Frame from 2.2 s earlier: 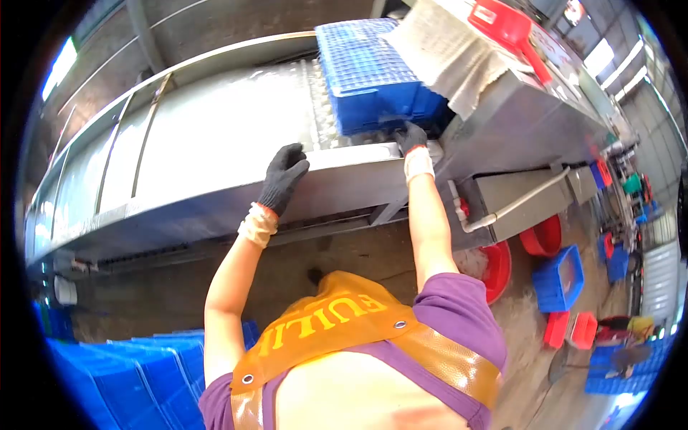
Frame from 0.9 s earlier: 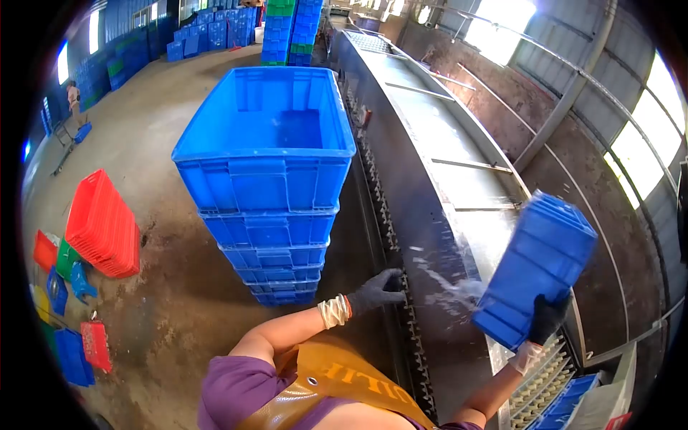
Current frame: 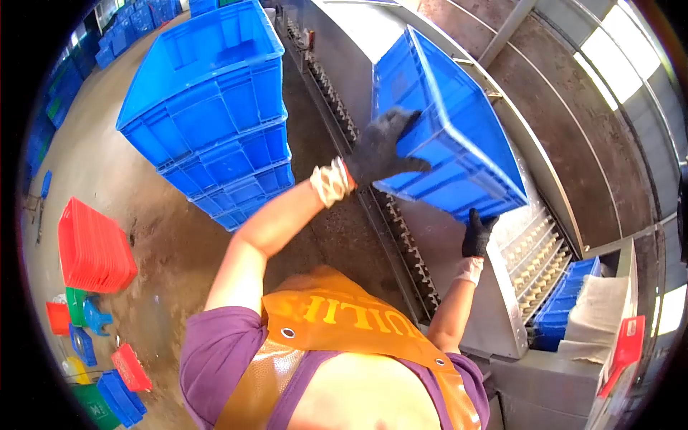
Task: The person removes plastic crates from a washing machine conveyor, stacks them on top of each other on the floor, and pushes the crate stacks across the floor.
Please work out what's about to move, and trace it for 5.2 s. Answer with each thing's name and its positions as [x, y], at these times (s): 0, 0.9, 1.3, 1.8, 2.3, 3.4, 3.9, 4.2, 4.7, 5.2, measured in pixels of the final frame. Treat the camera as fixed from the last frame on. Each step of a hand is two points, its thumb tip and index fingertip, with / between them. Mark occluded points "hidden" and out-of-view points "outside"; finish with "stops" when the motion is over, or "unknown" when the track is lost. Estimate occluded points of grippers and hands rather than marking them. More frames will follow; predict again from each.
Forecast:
blue plastic crate: [446, 129] [185, 26] [185, 33] stops
blue plastic crate: [564, 301] [564, 301] [564, 301] [577, 300] [574, 262] [461, 164] [484, 151] outside hidden outside
left hand: [425, 165]/[418, 111] [89, 109]/[95, 104] [120, 125]/[115, 108] [280, 210]/[278, 205] [293, 243]/[290, 236] [403, 218]/[383, 164] [463, 188]/[494, 107] unknown
right hand: [473, 211]/[492, 204] [226, 55]/outside [282, 115]/[304, 70] [541, 319]/[544, 326] [520, 267]/[531, 262] [470, 239]/[479, 219] [466, 245]/[481, 232] [544, 98]/[538, 83] outside [462, 197]/[473, 177]

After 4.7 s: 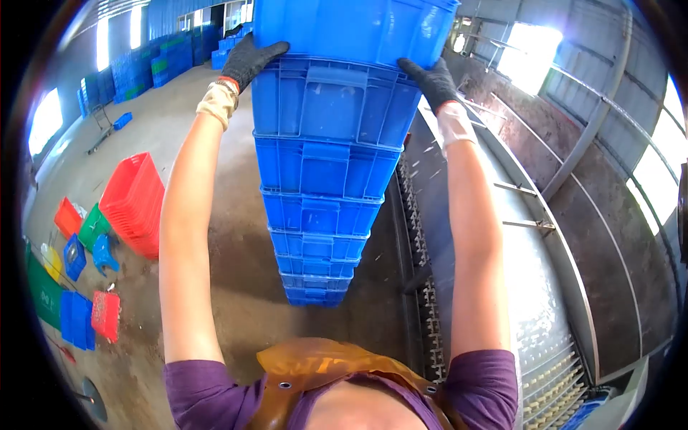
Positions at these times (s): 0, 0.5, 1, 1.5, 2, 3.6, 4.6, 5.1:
blue plastic crate: [581, 415] [581, 415] [584, 417] [577, 407] [579, 388] [566, 372] hidden outside
left hand: [286, 46]/[266, 34] [321, 221]/[310, 203] [367, 300]/[369, 289] [359, 322]/[359, 311] [291, 334]/[287, 328] [465, 340]/[470, 338] unknown
right hand: [401, 63]/[418, 56] [490, 290]/[501, 279] outside [547, 409]/[552, 407] [535, 418]/[540, 417] [513, 327]/[527, 323] unknown

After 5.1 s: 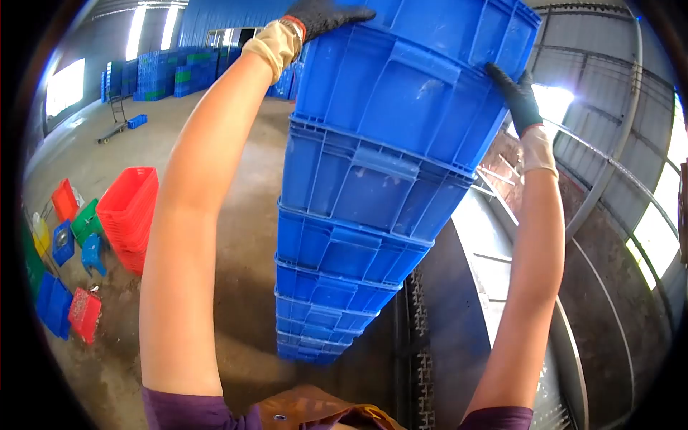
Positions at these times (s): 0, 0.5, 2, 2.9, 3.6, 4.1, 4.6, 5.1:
blue plastic crate: [371, 185] hidden [315, 113] [318, 118] [302, 142] hidden hidden hidden
blue plastic crate: [398, 97] hidden [310, 52] [311, 40] hidden hidden hidden hidden
stack of blue plastic crates: [333, 285] [333, 285] [319, 222] [333, 226] [318, 233] [291, 376] stops

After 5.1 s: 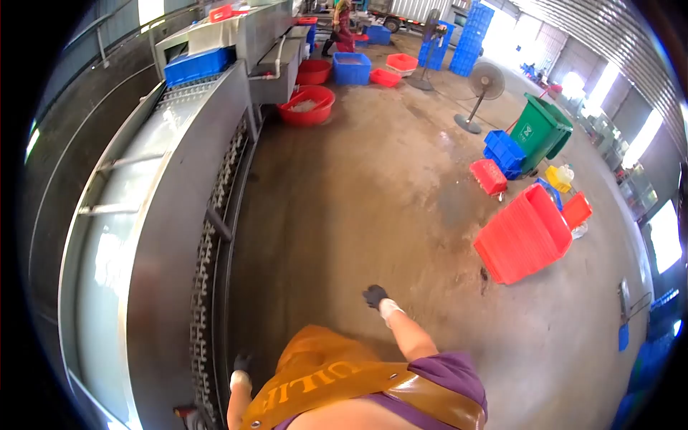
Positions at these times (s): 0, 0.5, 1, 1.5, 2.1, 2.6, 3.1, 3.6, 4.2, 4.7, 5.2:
blue plastic crate: [198, 67] [198, 67] [198, 67] [193, 72] [190, 72] [207, 71] [185, 92] [257, 209] [318, 265] [293, 258] [293, 258]
blue plastic crate: hidden hidden hidden hidden hidden [188, 66] [188, 66] [188, 66] [188, 66] [187, 68] [179, 80]
left hand: [253, 355]/[246, 351] [235, 239]/[235, 240] [219, 87]/[215, 85] [209, 81]/[191, 81] [186, 60]/[180, 63] [221, 44]/[217, 48] [251, 59]/[249, 64] [300, 126]/[300, 132] [311, 192]/[305, 197] [297, 179]/[295, 181] [302, 153]/[303, 154]
right hand: [361, 293]/[364, 294] [342, 253]/[346, 252] [313, 158]/[319, 160] [266, 101]/[264, 100] [233, 72]/[228, 76] [236, 61]/[231, 57] [250, 59]/[244, 60] [241, 86]/[233, 83] [205, 98]/[204, 99] [211, 64]/[212, 65] [210, 64]/[205, 68]

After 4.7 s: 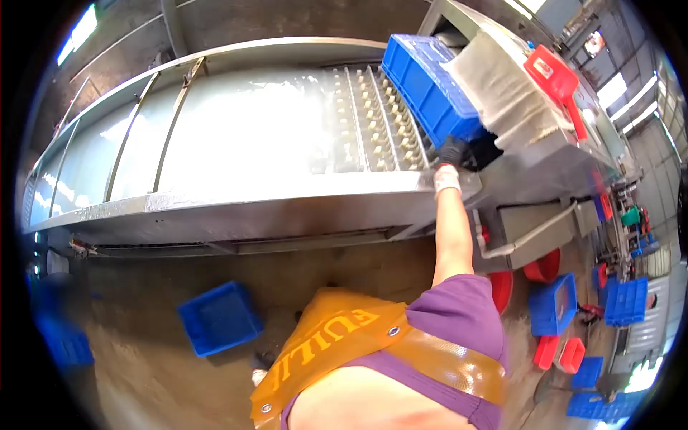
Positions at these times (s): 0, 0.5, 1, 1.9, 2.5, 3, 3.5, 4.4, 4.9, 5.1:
blue plastic crate: [220, 319] [220, 319] [220, 319] [220, 319] [220, 319] [220, 319] [249, 333] hidden hidden hidden
blue plastic crate: [432, 91] [423, 89] [386, 88] [195, 249] [196, 351] [219, 315] [200, 324] [207, 353] [209, 366] [199, 360]
left hand: [251, 347]/[259, 342] [279, 357]/[281, 358] [285, 343]/[285, 343] [245, 306]/[219, 296] [221, 335]/[224, 334] [254, 294]/[257, 295] [232, 306]/[234, 303] [235, 355]/[237, 354] [265, 370]/[261, 368] [244, 344]/[238, 340]
right hand: [445, 138]/[446, 139] [464, 130]/[454, 125] [407, 124]/[407, 122] [242, 282]/[222, 269] [255, 199]/[242, 161] [233, 206]/[222, 184] [218, 198]/[207, 176] [218, 189]/[207, 163] [203, 200]/[199, 180] [204, 199]/[204, 164]

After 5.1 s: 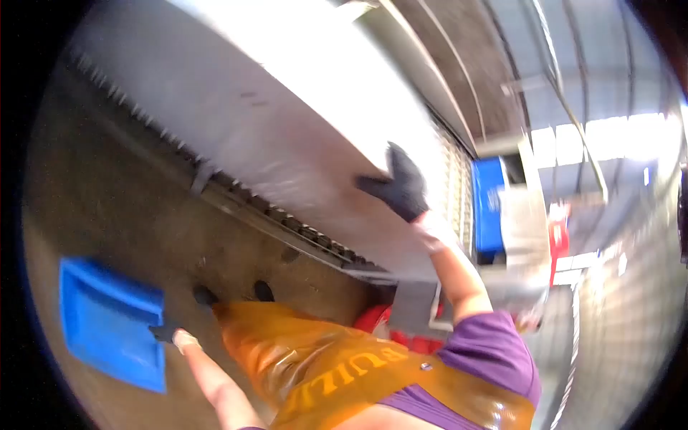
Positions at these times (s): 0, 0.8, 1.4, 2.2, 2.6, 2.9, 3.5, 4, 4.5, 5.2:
blue plastic crate: hidden [215, 343] [227, 349] outside outside outside [174, 352] [141, 301] [164, 318] [211, 346]
blue plastic crate: [113, 322] [163, 361] [179, 376] outside outside outside [139, 353] [117, 298] [143, 315] [196, 342]
blue plastic crate: [489, 204] [503, 204] [482, 180] [578, 243] [496, 401] [121, 389] [107, 357] [103, 348] [91, 316] [127, 351]
left hand: [177, 322]/[169, 313] [204, 334]/[208, 330] [241, 346]/[236, 344] [486, 306]/[475, 286] [333, 384]/[331, 364] [203, 399]/[194, 395] [172, 378]/[167, 376] [169, 371]/[165, 369] [167, 365]/[158, 354] [178, 363]/[181, 356]
right hand: [362, 181]/[390, 146] [479, 230]/[477, 227] [472, 210]/[466, 212] [558, 223]/[582, 208] [442, 364]/[454, 372] [402, 211]/[415, 164] [395, 195]/[415, 161] [390, 196]/[416, 161] [388, 192]/[416, 160] [490, 231]/[478, 221]

